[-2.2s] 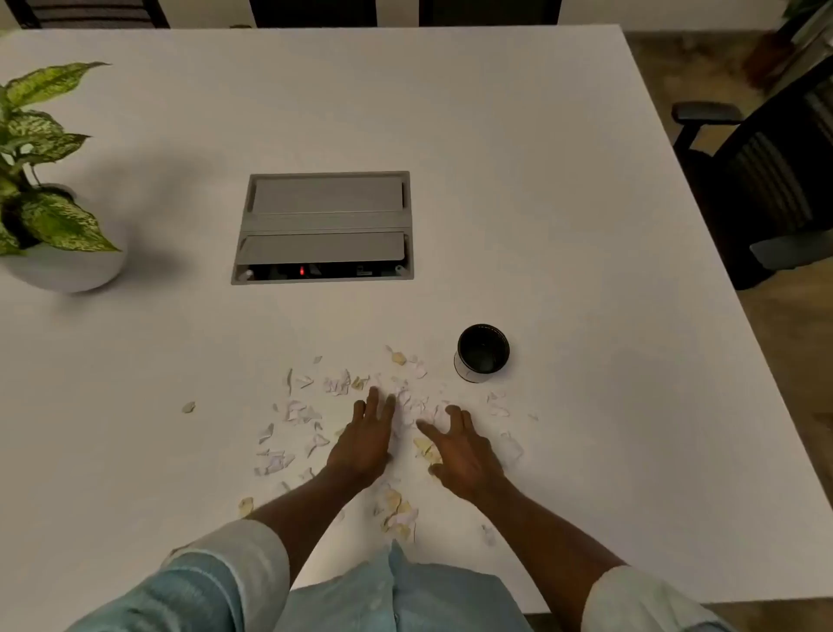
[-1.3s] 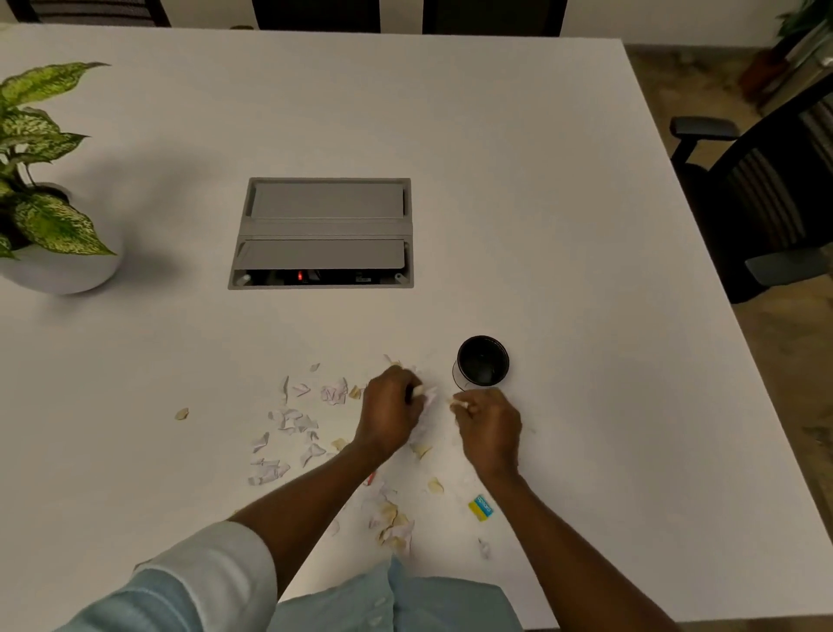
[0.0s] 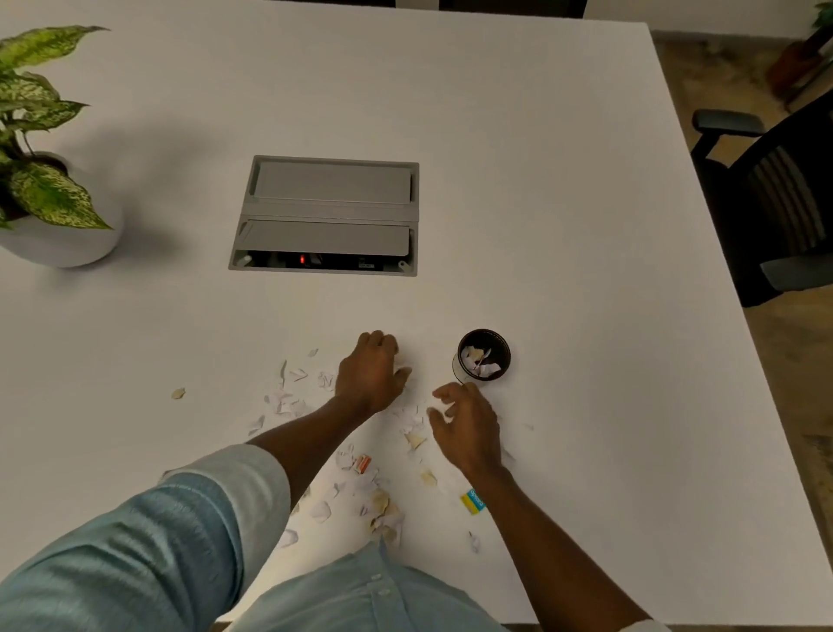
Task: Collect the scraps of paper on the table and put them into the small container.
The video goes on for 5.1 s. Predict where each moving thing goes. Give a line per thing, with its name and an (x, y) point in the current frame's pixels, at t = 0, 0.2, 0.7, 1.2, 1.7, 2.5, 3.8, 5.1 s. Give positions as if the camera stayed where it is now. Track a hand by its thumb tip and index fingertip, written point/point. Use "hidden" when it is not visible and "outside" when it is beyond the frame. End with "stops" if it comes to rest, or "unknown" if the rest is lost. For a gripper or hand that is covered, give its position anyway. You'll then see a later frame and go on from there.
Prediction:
bunch of white paper scraps: (402, 374) (402, 374) (407, 380) (432, 399) (491, 347) (480, 359) stops
left hand: (410, 368)/(394, 351) (400, 409)/(377, 356) (396, 410)/(404, 387) (398, 392)/(405, 398) (469, 340)/(470, 341) (418, 423)/(410, 367) (406, 432)/(412, 434) (422, 483)/(420, 428)
right hand: (430, 411)/(436, 394) (406, 446)/(441, 394) (408, 434)/(413, 408) (445, 413)/(440, 404) (495, 349)/(497, 341) (523, 406)/(534, 382) (462, 449)/(451, 445) (478, 476)/(504, 432)

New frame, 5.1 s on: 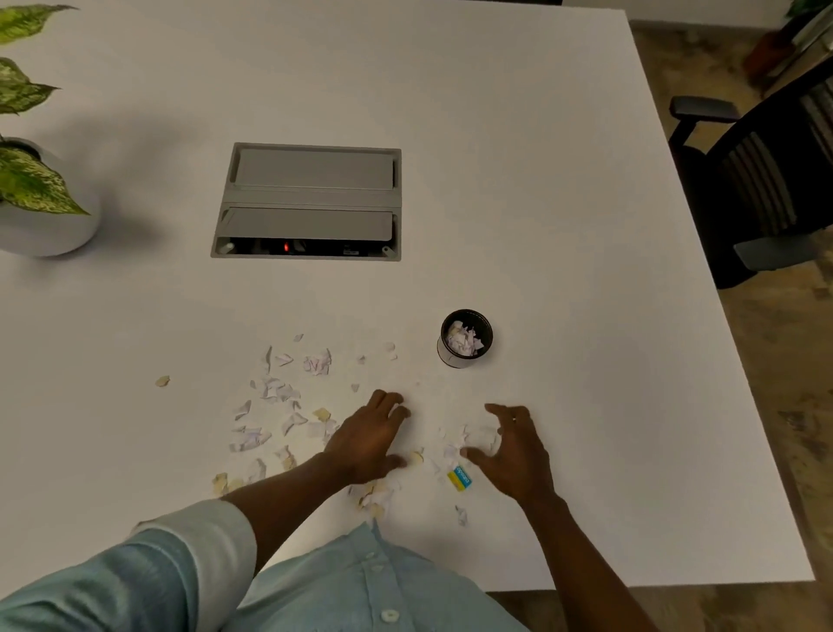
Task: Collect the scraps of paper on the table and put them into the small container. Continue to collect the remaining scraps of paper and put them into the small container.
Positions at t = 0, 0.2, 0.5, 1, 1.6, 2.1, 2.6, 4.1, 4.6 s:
blue and yellow paper scrap: (459, 478) (456, 476) (459, 478) (461, 465) (484, 341) (461, 349) stops
left hand: (408, 460)/(406, 408) (397, 484)/(408, 426) (406, 471)/(423, 436) (405, 457)/(409, 459) (457, 321)/(459, 319) (452, 324)/(448, 315) (410, 438)/(390, 390) (398, 463)/(394, 385) (398, 464)/(394, 384)
right hand: (462, 451)/(487, 408) (454, 481)/(488, 420) (450, 489)/(467, 428) (460, 472)/(459, 459) (474, 349)/(489, 341) (487, 340)/(488, 330) (445, 499)/(469, 456) (469, 338)/(473, 335) (448, 394)/(446, 391)

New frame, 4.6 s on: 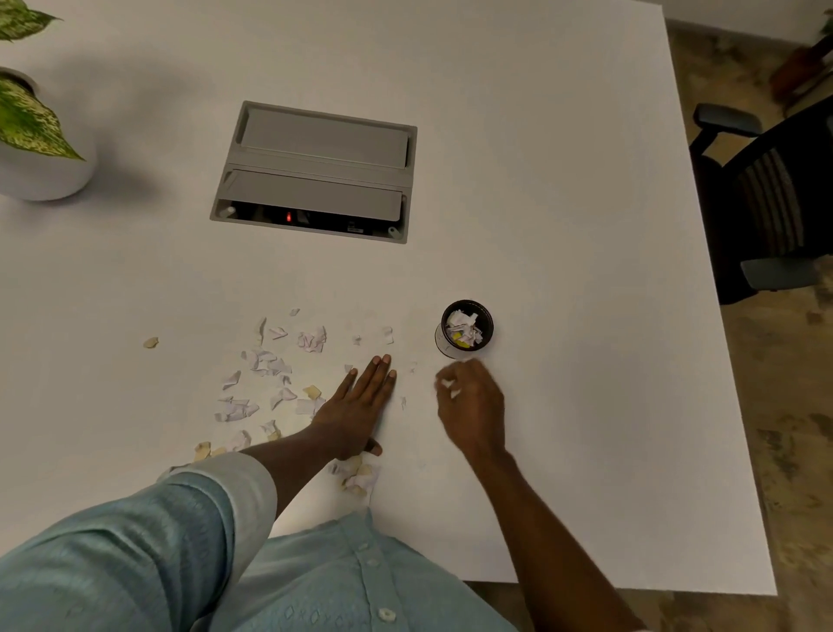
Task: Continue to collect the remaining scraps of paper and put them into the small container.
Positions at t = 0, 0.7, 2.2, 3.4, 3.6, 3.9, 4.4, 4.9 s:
bunch of yellow and white paper scraps: (354, 474) (354, 474) (354, 474) (413, 389) (456, 336) (469, 321) stops
left hand: (385, 448)/(388, 369) (383, 449)/(388, 369) (337, 490)/(327, 421) (398, 389)/(394, 380) (448, 340)/(439, 328) (464, 321)/(455, 309) (411, 328)/(411, 331) (323, 426)/(324, 375)
right hand: (443, 385)/(442, 381) (426, 460)/(421, 461) (349, 517)/(375, 455) (424, 401)/(429, 395) (465, 346)/(473, 340) (484, 327)/(484, 318) (458, 346)/(448, 336) (407, 401)/(414, 372)

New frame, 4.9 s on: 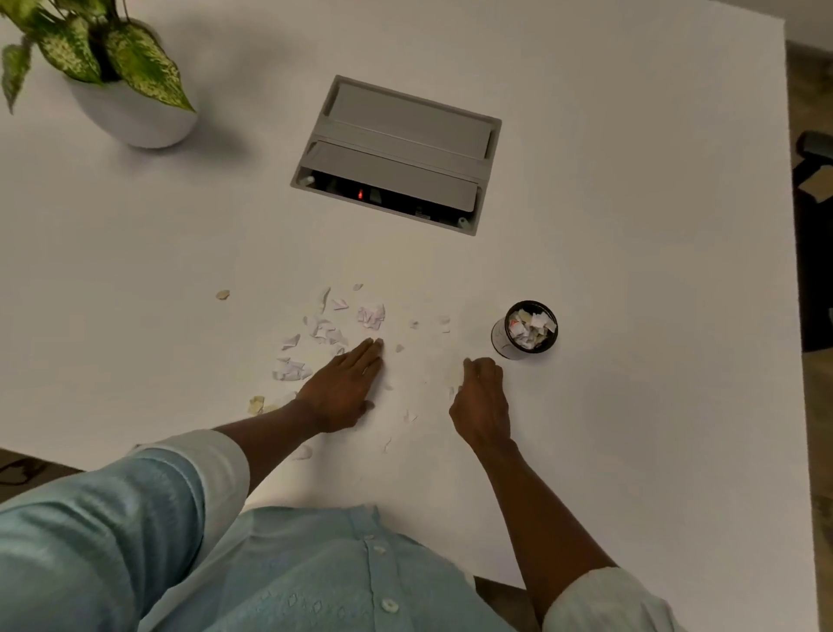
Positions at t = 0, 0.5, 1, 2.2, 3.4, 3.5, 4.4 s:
right hand: (457, 392)/(467, 365) (423, 417)/(424, 374) (398, 348)/(413, 314) (434, 400)/(433, 379) (411, 413)/(410, 411) (425, 404)/(422, 401) (461, 381)/(466, 356)

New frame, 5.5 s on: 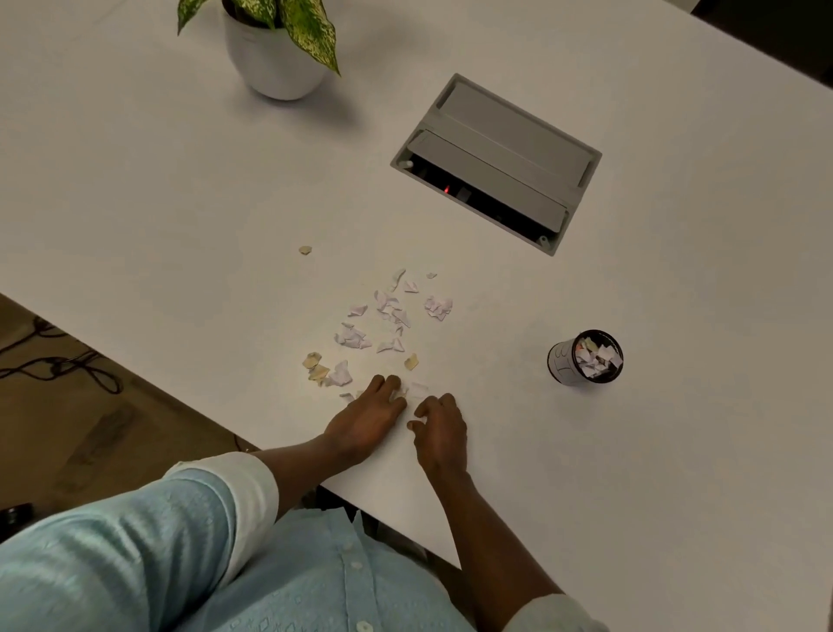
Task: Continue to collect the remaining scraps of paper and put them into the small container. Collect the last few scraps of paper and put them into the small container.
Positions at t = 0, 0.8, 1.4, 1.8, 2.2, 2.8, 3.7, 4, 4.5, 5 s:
small wad of white paper scraps: (406, 395) (477, 401) (605, 357) (596, 357) stops
small white paper scrap: hidden hidden hidden hidden hidden hidden (600, 331) (602, 326) (638, 311) (604, 366)
left hand: (390, 412)/(401, 398) (469, 388)/(472, 390) (598, 350)/(602, 351) (591, 347)/(592, 346) (493, 403)/(507, 336) (478, 415)/(504, 339) stops
right hand: (418, 427)/(420, 415) (489, 416)/(495, 410) (616, 368)/(623, 360) (618, 379)/(623, 359) (567, 368)/(591, 350) (584, 359)/(592, 354) (600, 343)/(598, 324) (602, 338)/(605, 335) (638, 320)/(640, 321) (601, 371)/(603, 364)

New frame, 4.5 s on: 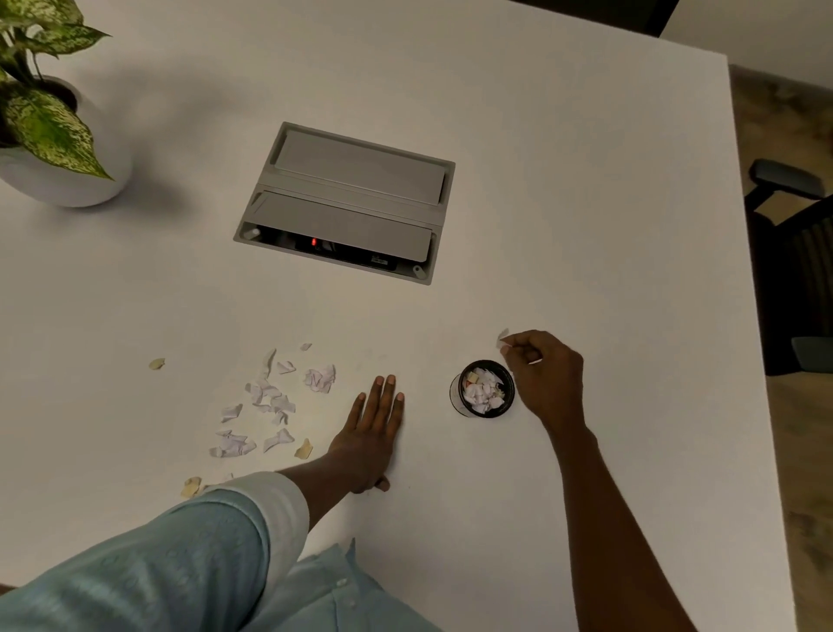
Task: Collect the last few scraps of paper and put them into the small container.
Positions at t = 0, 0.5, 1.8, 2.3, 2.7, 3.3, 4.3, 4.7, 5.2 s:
small white paper scrap: (502, 337) (489, 402) hidden hidden hidden hidden hidden hidden hidden
bunch of tan and white crumpled scraps: hidden hidden (241, 525) (235, 512) (233, 513) (262, 497) (495, 385) (478, 395) (477, 399)
left hand: (391, 479)/(396, 392) (390, 482)/(395, 392) (243, 523)/(224, 507) (222, 512)/(210, 470) (213, 513)/(225, 504) (235, 507)/(244, 501) (486, 389)/(484, 383) (452, 378)/(464, 378) (291, 458)/(303, 452)
right hand: (506, 348)/(507, 349) (487, 409)/(489, 399) (278, 552)/(291, 502) (242, 561)/(227, 509) (238, 542)/(228, 516) (326, 515)/(317, 509) (504, 397)/(506, 387) (497, 412)/(491, 394) (349, 480)/(360, 451)

